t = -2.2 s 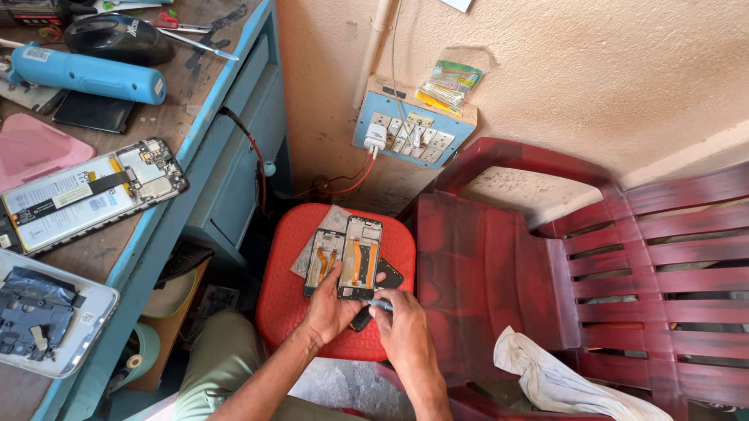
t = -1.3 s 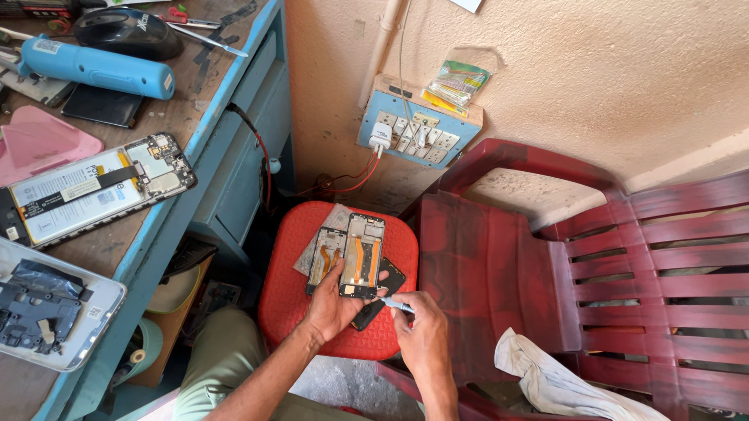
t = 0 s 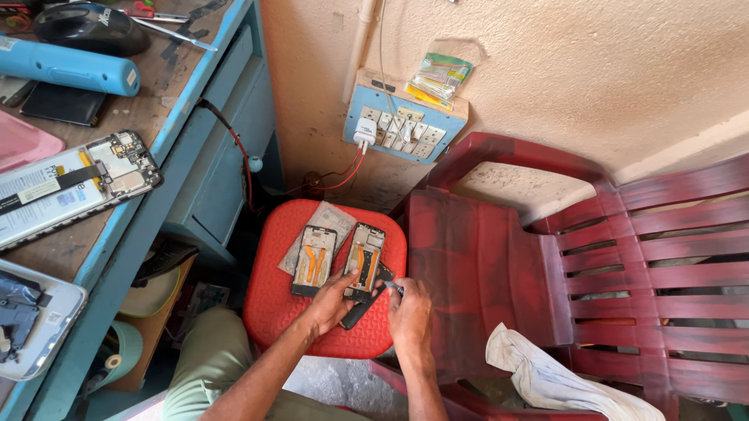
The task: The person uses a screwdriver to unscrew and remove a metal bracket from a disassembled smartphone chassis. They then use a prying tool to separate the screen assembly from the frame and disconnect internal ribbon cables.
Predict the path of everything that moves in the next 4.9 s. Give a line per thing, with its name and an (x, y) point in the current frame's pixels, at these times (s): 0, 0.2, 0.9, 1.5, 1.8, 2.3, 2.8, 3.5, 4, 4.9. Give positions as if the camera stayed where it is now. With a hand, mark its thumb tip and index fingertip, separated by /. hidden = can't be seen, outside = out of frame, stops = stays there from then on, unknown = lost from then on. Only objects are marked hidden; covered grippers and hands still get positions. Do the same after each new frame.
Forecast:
phone chassis with orange ribbon cables: (363, 262) (360, 258) (350, 251) stops
small blue-grey screwdriver: (393, 287) (397, 286) (370, 301) stops
left hand: (355, 269)/(369, 267) (350, 264)/(368, 263) (336, 257)/(362, 253) (339, 259)/(361, 255) (341, 259)/(363, 256) (337, 258)/(361, 254) (334, 254)/(365, 257) (329, 252)/(365, 255) stops
right hand: (392, 288)/(399, 281) (397, 287)/(404, 278) (374, 306)/(375, 296) (368, 294)/(374, 293) (363, 297)/(369, 286) (370, 296)/(375, 293) (368, 301)/(376, 288) (370, 300)/(381, 282) (369, 301)/(370, 286) (372, 305)/(373, 283)

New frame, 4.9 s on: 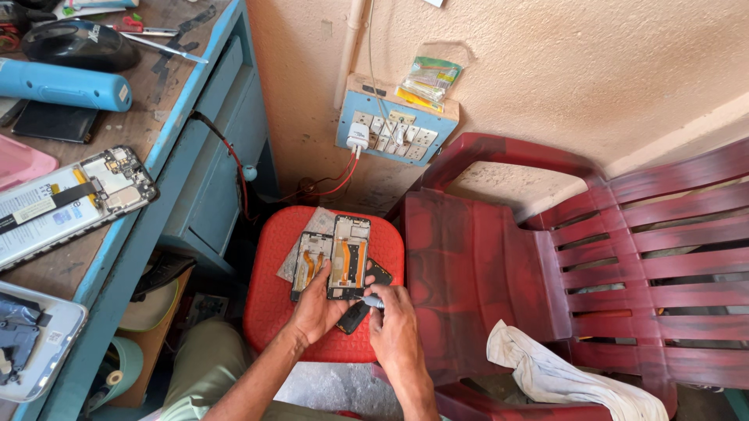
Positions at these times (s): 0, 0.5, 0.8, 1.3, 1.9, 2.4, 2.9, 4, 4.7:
small blue-grey screwdriver: (372, 301) (377, 301) (396, 290) (389, 291) (386, 291) (395, 293) (381, 307) (371, 300) (375, 299)
left hand: (326, 259)/(360, 258) (323, 259)/(357, 257) (339, 264)/(363, 262) (350, 269)/(371, 269) (353, 273)/(375, 276) (347, 270)/(367, 270) (333, 262)/(363, 262) stops
right hand: (374, 309)/(374, 287) (379, 309)/(378, 291) (396, 293)/(399, 283) (391, 297)/(391, 285) (390, 297)/(391, 284) (394, 294)/(398, 284) (388, 311)/(387, 302) (377, 305)/(378, 294) (371, 302)/(383, 290)

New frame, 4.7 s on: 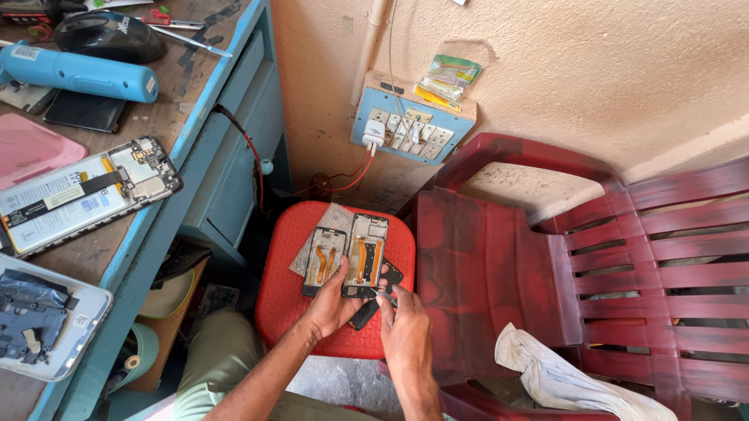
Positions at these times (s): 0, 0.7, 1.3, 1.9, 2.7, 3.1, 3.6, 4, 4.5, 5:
small blue-grey screwdriver: (386, 296) (384, 299) (396, 295) (362, 292) (362, 293) (363, 294) (406, 294) (394, 288) (401, 290) (375, 307)
left hand: (340, 255)/(377, 257) (340, 257)/(376, 259) (337, 254)/(375, 254) (337, 254)/(375, 256) (341, 256)/(375, 256) (342, 255)/(375, 256) (339, 253)/(369, 255) (363, 268)/(384, 274) (357, 264)/(380, 269) (338, 254)/(377, 256)
right hand: (382, 299)/(394, 287) (387, 303)/(392, 288) (395, 300)/(395, 288) (365, 298)/(366, 285) (366, 301)/(365, 287) (368, 302)/(364, 291) (405, 299)/(407, 289) (396, 293)/(396, 281) (400, 293)/(403, 284) (373, 310)/(377, 299)

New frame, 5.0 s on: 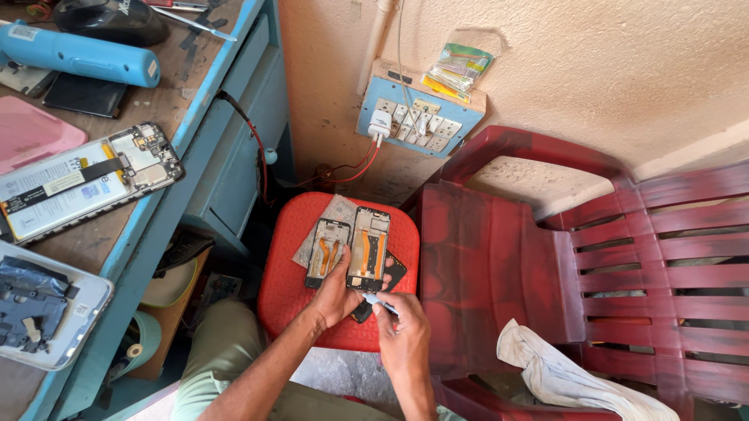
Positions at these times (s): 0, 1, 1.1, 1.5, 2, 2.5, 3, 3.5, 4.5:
small blue-grey screwdriver: (378, 302) (370, 299) (373, 299) (404, 291) (396, 280) (402, 291) (375, 303) stops
left hand: (342, 246)/(381, 250) (340, 247)/(380, 251) (339, 246)/(379, 251) (351, 247)/(377, 253) (364, 257)/(381, 262) (357, 252)/(384, 265) (339, 248)/(380, 259) (343, 249)/(383, 261) (346, 251)/(384, 263)
right hand: (376, 305)/(381, 294) (370, 305)/(372, 290) (372, 304)/(374, 291) (403, 292)/(408, 284) (394, 282)/(396, 274) (401, 292)/(405, 285) (377, 309)/(379, 297) (377, 307)/(378, 295) (375, 301)/(381, 291)

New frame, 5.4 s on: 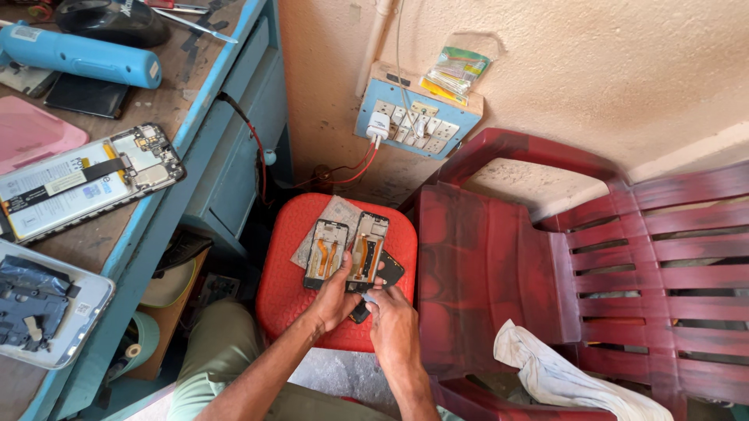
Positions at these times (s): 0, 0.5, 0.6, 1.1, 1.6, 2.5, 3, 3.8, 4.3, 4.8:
small blue-grey screwdriver: (369, 299) (373, 298) (370, 298) (374, 298) (376, 297) (376, 299) (379, 299) (395, 287) (406, 288) (388, 295)
left hand: (342, 253)/(375, 258) (341, 253)/(372, 254) (340, 251)/(374, 256) (341, 249)/(380, 261) (342, 249)/(380, 262) (339, 250)/(373, 254) (340, 248)/(378, 259) (372, 270)/(381, 268) (365, 262)/(384, 271) (350, 253)/(380, 261)
right hand: (370, 303)/(368, 290) (369, 301)/(378, 282) (373, 297)/(374, 286) (377, 305)/(393, 267) (375, 304)/(390, 271) (372, 306)/(377, 287) (379, 306)/(376, 292) (396, 291)/(398, 281) (405, 292)/(412, 280) (391, 301)/(394, 292)

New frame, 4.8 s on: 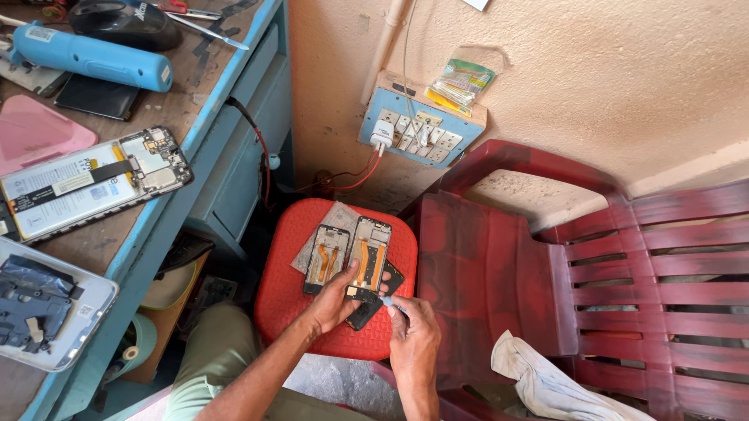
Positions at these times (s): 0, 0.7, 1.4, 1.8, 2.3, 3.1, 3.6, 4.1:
right hand: (391, 308)/(394, 299) (388, 304)/(391, 295) (387, 305)/(388, 291) (386, 301)/(398, 289) (393, 310)/(390, 295) (393, 306)/(395, 294) (383, 302)/(388, 291) (374, 303)/(373, 288)

